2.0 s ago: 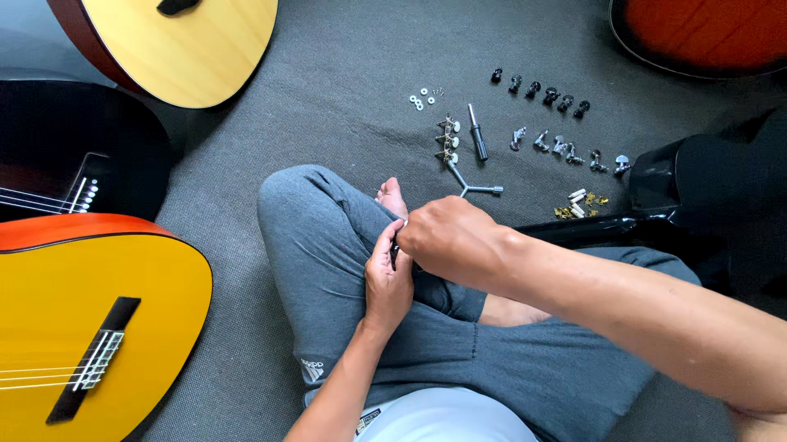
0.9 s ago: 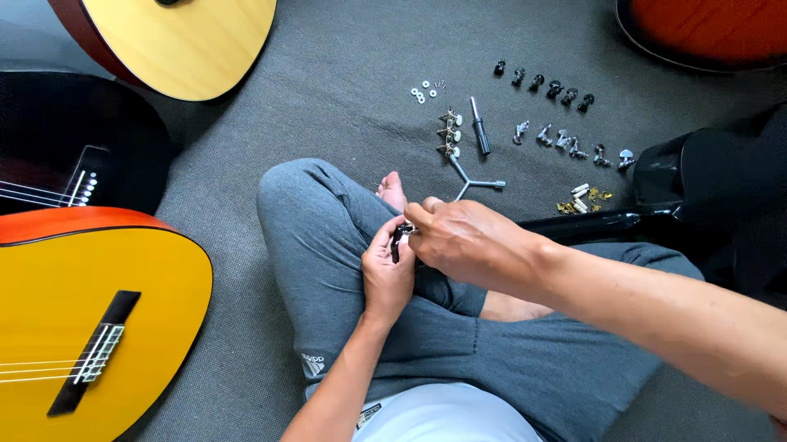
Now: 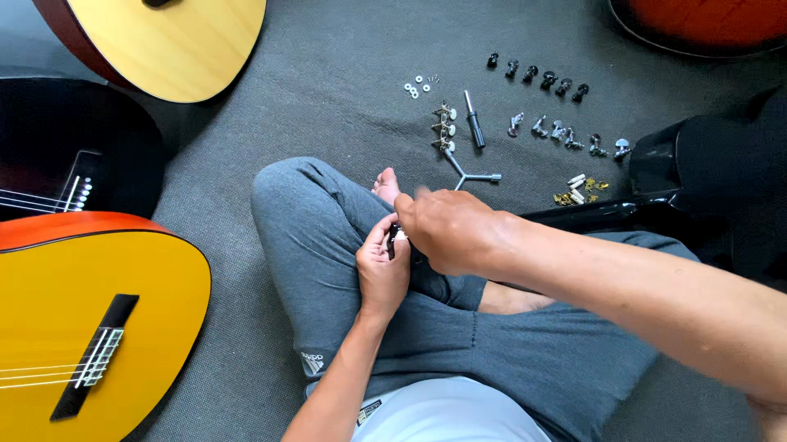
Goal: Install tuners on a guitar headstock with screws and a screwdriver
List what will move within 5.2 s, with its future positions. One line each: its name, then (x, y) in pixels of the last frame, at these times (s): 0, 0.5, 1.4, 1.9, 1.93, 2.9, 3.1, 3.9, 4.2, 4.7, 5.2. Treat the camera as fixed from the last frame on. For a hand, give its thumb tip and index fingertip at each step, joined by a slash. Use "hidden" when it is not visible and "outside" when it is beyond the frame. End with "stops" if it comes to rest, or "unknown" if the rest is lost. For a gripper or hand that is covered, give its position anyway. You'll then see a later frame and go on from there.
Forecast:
right hand: (430, 234)/(420, 221) (409, 226)/(411, 234) (421, 232)/(412, 218) (414, 234)/(428, 243) (413, 233)/(430, 243) (419, 226)/(415, 211) (430, 230)/(426, 210) (428, 230)/(421, 216) (407, 240)/(422, 242) (419, 238)/(423, 218) (418, 233)/(428, 237)

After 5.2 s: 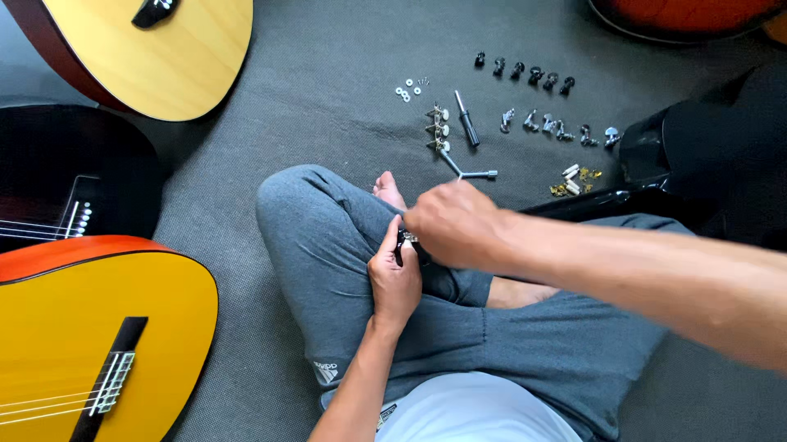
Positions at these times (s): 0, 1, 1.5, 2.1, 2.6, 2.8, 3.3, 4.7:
black acoustic guitar: (635, 194) (638, 193) (640, 195) (630, 192) (626, 191) (628, 190) (632, 190) (656, 175)
three-peg tuner strip with white knobs: (412, 238) hidden hidden (422, 233) (414, 231) (417, 231) (426, 233) (437, 226)
right hand: (422, 229)/(431, 233) (418, 221)/(412, 216) (422, 239)/(431, 239) (432, 228)/(434, 237) (426, 239)/(442, 244) (417, 227)/(426, 238) (432, 230)/(437, 247) (460, 225)/(456, 203)

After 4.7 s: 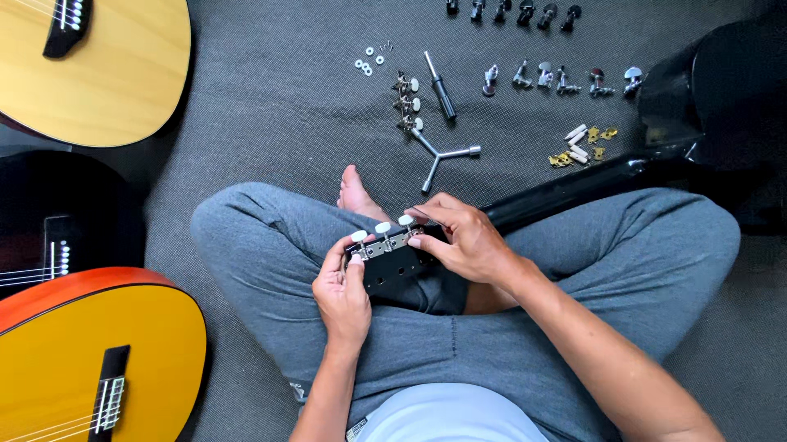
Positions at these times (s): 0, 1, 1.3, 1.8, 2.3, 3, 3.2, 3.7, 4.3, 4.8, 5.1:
black acoustic guitar: (652, 163) (632, 146) (607, 134) (594, 130) (621, 156) (640, 169) (637, 168) (638, 171) (635, 172) (630, 173) (621, 179)
thin red-handled screwdriver: (430, 219) (411, 50) (393, 42) (394, 33) (401, 114) (416, 285) (405, 283) (397, 286) hidden hidden hidden
left hand: (358, 257)/(361, 235) (377, 248)/(358, 240) (373, 245)/(355, 235) (345, 254)/(357, 230) (362, 254)/(366, 244) (366, 269)/(372, 272) (363, 266)/(370, 268) (364, 267)/(371, 269) (367, 268)/(375, 274) stops
right hand: (410, 240)/(405, 213) (405, 54)/(403, 53) (385, 50)/(390, 50) (398, 42)/(401, 48) (393, 199)/(397, 204) (393, 283)/(386, 264) (417, 288)/(390, 268) (411, 294)/(381, 274) (408, 299)/(375, 272) (408, 298)/(376, 271) (415, 296)/(377, 268)

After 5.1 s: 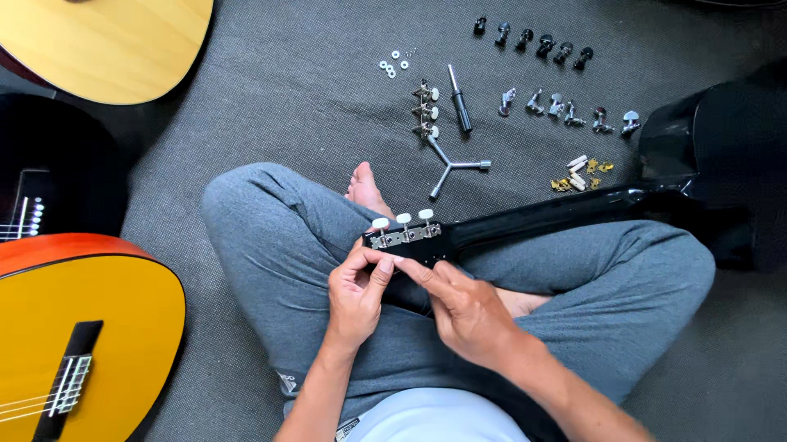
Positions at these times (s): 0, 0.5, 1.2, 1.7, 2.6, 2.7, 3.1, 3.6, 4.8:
black acoustic guitar: (649, 196) (624, 204) (617, 207) (611, 207) (620, 206) (619, 207) (626, 206) (630, 207) (632, 204)
left hand: (390, 259)/(398, 263) (381, 257)/(393, 264) (387, 260)/(396, 263) (387, 261)/(395, 263) (387, 267)/(369, 241) stops
right hand: (432, 291)/(400, 258) (465, 241)/(431, 238) (452, 240)/(423, 241) (437, 225)/(440, 237) (444, 235)/(448, 243) (443, 236)/(453, 248) (443, 223)/(440, 218) (445, 226)/(442, 223) (456, 239)/(458, 243)

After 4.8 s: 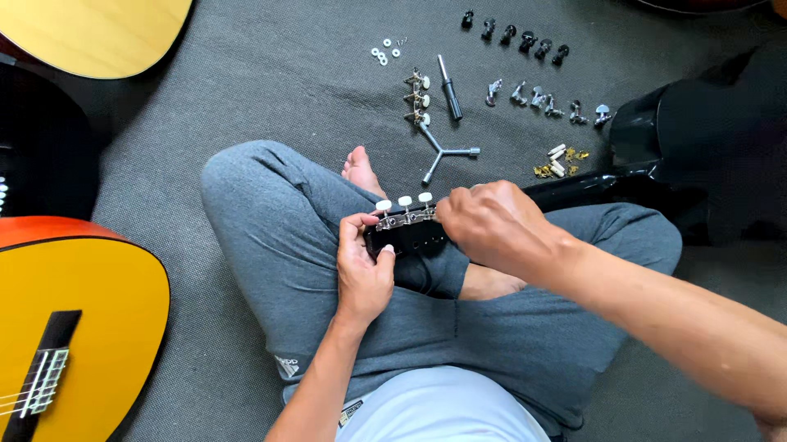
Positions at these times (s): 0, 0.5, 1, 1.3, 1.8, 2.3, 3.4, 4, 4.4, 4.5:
black acoustic guitar: (623, 179) (624, 181) (626, 181) (623, 183) (621, 177) (627, 182) (625, 179) (637, 184) (643, 180) (647, 178)
thin red-handled screwdriver: hidden hidden hidden hidden hidden hidden hidden (464, 177) (446, 179) (442, 177)
left hand: (390, 247)/(376, 221) (390, 247)/(374, 221) (389, 247)/(374, 219) (391, 250)/(373, 221) (390, 252)/(374, 221) (391, 254)/(371, 221) (391, 248)/(371, 205) (387, 206)/(385, 202) stops
right hand: (460, 216)/(463, 220) (443, 222)/(446, 223) (456, 217)/(448, 216) (455, 220)/(453, 224) (449, 210)/(448, 215) (446, 228)/(455, 230) (434, 221)/(449, 238) (476, 190)/(468, 191) (427, 195)/(417, 192) (427, 198)/(416, 195)

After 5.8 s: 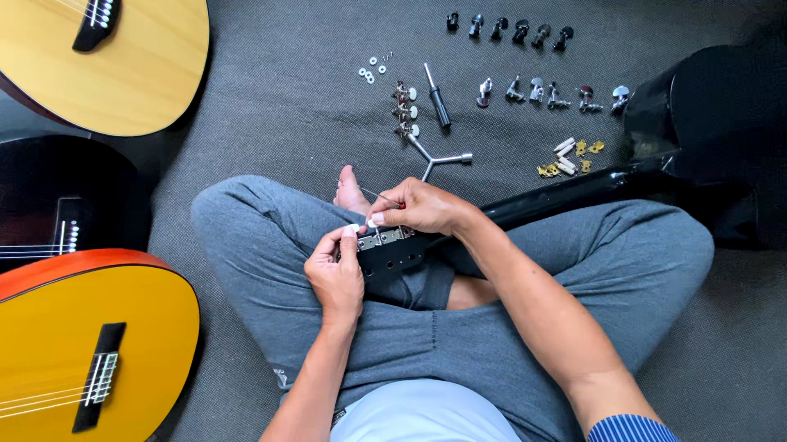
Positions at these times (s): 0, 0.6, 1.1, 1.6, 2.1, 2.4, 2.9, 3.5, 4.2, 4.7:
black acoustic guitar: (637, 174) (636, 176) (638, 177) (638, 178) (640, 176) (632, 173) (605, 166) (587, 162) (590, 164) (610, 167)
three-peg tuner strip with white knobs: (378, 238) (379, 239) (380, 239) (381, 239) (382, 237) (378, 225) (377, 221) (377, 223) (375, 220) (363, 223)
three-peg tuner strip with white knobs: (405, 110) (405, 110) (405, 110) (405, 110) (405, 110) (405, 110) (405, 110) (405, 119) (398, 105) (397, 210)
thin red-handled screwdriver: (393, 203) (391, 201) (392, 202) (405, 198) (488, 139) (488, 137) (479, 140) (474, 142) (468, 144) (468, 144)
left hand: (351, 228)/(359, 226) (351, 228)/(360, 227) (351, 228)/(359, 227) (351, 229)/(358, 226) (364, 250)/(357, 226) (367, 242)/(352, 212) (355, 234)/(356, 208) (336, 230)/(351, 209) (334, 227)/(350, 207) (336, 227)/(346, 203)
right hand: (374, 224)/(367, 223) (375, 221)/(375, 224) (374, 223)/(376, 226) (389, 219)/(390, 221) (486, 155)/(478, 145) (494, 153)/(495, 143) (492, 151)/(498, 142) (411, 97)/(384, 98) (405, 89)/(403, 87) (414, 212)/(411, 194)

